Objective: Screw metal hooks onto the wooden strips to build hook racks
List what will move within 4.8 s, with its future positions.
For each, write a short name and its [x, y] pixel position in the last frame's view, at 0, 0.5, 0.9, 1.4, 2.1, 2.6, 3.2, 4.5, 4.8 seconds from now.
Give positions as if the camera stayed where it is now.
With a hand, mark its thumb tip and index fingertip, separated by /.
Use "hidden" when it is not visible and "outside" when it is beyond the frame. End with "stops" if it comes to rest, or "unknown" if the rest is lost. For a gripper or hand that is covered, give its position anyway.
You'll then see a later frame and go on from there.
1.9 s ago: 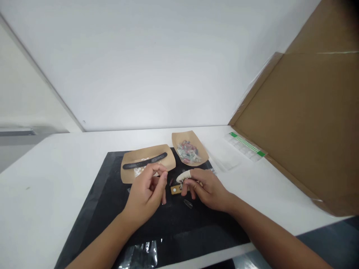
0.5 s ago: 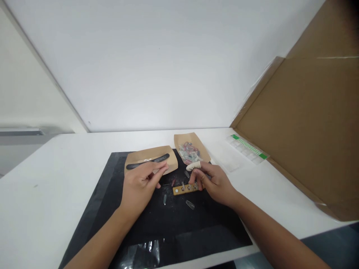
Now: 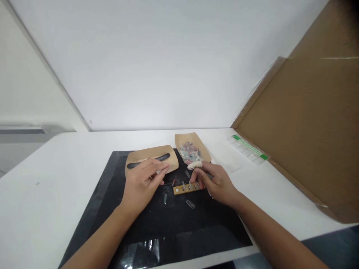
left hand: [166, 168]/[170, 168] [166, 168]/[170, 166] [168, 168]/[163, 174] [159, 160]/[153, 172] [153, 158]/[152, 152] [153, 161]/[152, 153] [153, 162]/[154, 157] [161, 164]/[162, 166] [155, 164]/[156, 143]
right hand: [195, 168]/[193, 178] [197, 166]/[192, 172] [197, 166]/[194, 177] [197, 166]/[193, 175] [196, 167]/[195, 177] [193, 171]/[189, 170] [184, 186]/[182, 186] [185, 181]/[185, 173] [215, 158]/[212, 165]

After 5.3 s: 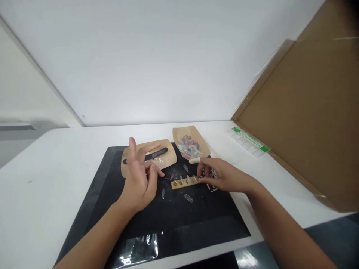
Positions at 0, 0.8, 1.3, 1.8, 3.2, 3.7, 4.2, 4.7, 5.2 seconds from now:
small adhesive tab: hidden hidden [187, 198] [187, 196] [184, 193] [183, 188] [182, 187] [181, 189] [182, 181]
left hand: [156, 165]/[132, 137] [164, 174]/[173, 160] [182, 193]/[192, 193] [187, 196]/[189, 194] [181, 196]/[188, 197] [179, 191]/[182, 191] [177, 192]/[181, 192] [176, 191]/[180, 191] [176, 182]/[174, 183]
right hand: [199, 181]/[201, 176] [200, 169]/[208, 163] [189, 206]/[195, 180] [190, 201]/[188, 169] [188, 194]/[189, 157] [184, 185]/[190, 161] [183, 182]/[191, 174] [183, 186]/[190, 174] [187, 183]/[193, 168]

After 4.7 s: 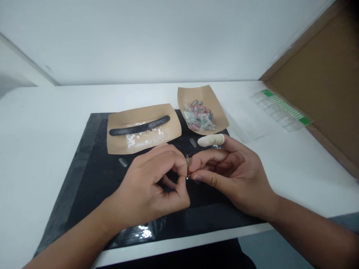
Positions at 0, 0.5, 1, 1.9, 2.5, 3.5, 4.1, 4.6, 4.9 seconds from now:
small adhesive tab: [188, 177] [191, 167] [191, 172] [191, 180] [219, 135] [217, 163] hidden hidden hidden
left hand: [180, 178]/[186, 181] [182, 168]/[179, 169] [181, 160]/[178, 168] [160, 137]/[155, 145] [164, 142]/[153, 142] [138, 122]/[140, 108] [137, 121]/[132, 110] [136, 129]/[140, 125] [141, 126]/[141, 129]
right hand: [193, 175]/[203, 156] [198, 171]/[212, 148] [200, 174]/[206, 153] [198, 182]/[204, 168] [227, 136]/[232, 122] [220, 159]/[232, 158] [217, 162]/[230, 152] [214, 165]/[220, 154] [214, 164]/[219, 157]

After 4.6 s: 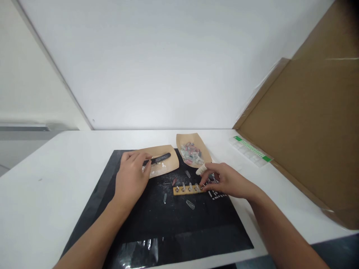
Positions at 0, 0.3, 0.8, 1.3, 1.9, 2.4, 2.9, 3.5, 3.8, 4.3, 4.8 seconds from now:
clear nail tip: hidden hidden hidden hidden hidden hidden [198, 158] [182, 177] [182, 177] [180, 179] [171, 172]
left hand: [149, 161]/[152, 159] [153, 159]/[152, 161] [149, 157]/[151, 157] [161, 163]/[165, 162] [166, 172]/[177, 159] [168, 174]/[175, 166] [173, 175]/[178, 172] [181, 178]/[182, 175] [182, 178]/[183, 177] [183, 180]/[180, 180] [171, 172]/[171, 177]
right hand: [202, 189]/[205, 181] [202, 189]/[205, 183] [207, 195]/[206, 183] [203, 156]/[205, 157] [200, 158]/[201, 159] [204, 152]/[200, 156] [200, 158]/[208, 154] [189, 188]/[187, 185] [184, 187]/[187, 180] [181, 189]/[184, 173] [182, 185]/[182, 177]

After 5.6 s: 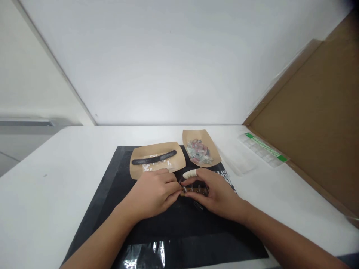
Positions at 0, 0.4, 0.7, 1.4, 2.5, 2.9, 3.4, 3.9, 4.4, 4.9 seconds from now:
wooden strip with metal pegs and clear tips: [195, 191] [195, 191] [195, 191] [195, 191] [195, 191] [195, 191] [199, 191] [254, 204] [244, 188] [210, 182]
left hand: [180, 190]/[179, 193] [182, 191]/[184, 191] [184, 192]/[183, 195] [184, 192]/[186, 192] [178, 183]/[178, 184] [175, 186]/[175, 190] [180, 179]/[183, 175] [179, 178]/[185, 175] [189, 189]/[196, 179] [212, 209]/[206, 187]
right hand: [187, 193]/[186, 184] [186, 193]/[188, 187] [187, 194]/[187, 186] [192, 188]/[190, 178] [214, 153]/[225, 159] [215, 198]/[217, 181] [211, 196]/[211, 186] [268, 217]/[272, 206] [261, 203]/[258, 191] [221, 194]/[219, 182]

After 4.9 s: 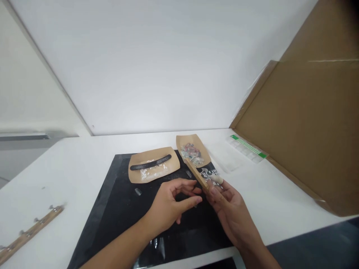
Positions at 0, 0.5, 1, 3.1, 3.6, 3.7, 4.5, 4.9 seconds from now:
wooden strip with metal pegs and clear tips: [199, 177] [199, 179] [197, 181] [266, 186] stops
wooden strip with metal pegs: [30, 234] [30, 234] [30, 234] [30, 234] [88, 224] [98, 222] [167, 210] [173, 210]
left hand: [202, 200]/[198, 183] [197, 191]/[192, 187] [192, 192]/[194, 186] unknown
right hand: [209, 186]/[208, 178] [211, 185]/[203, 179] [209, 190]/[201, 179] unknown

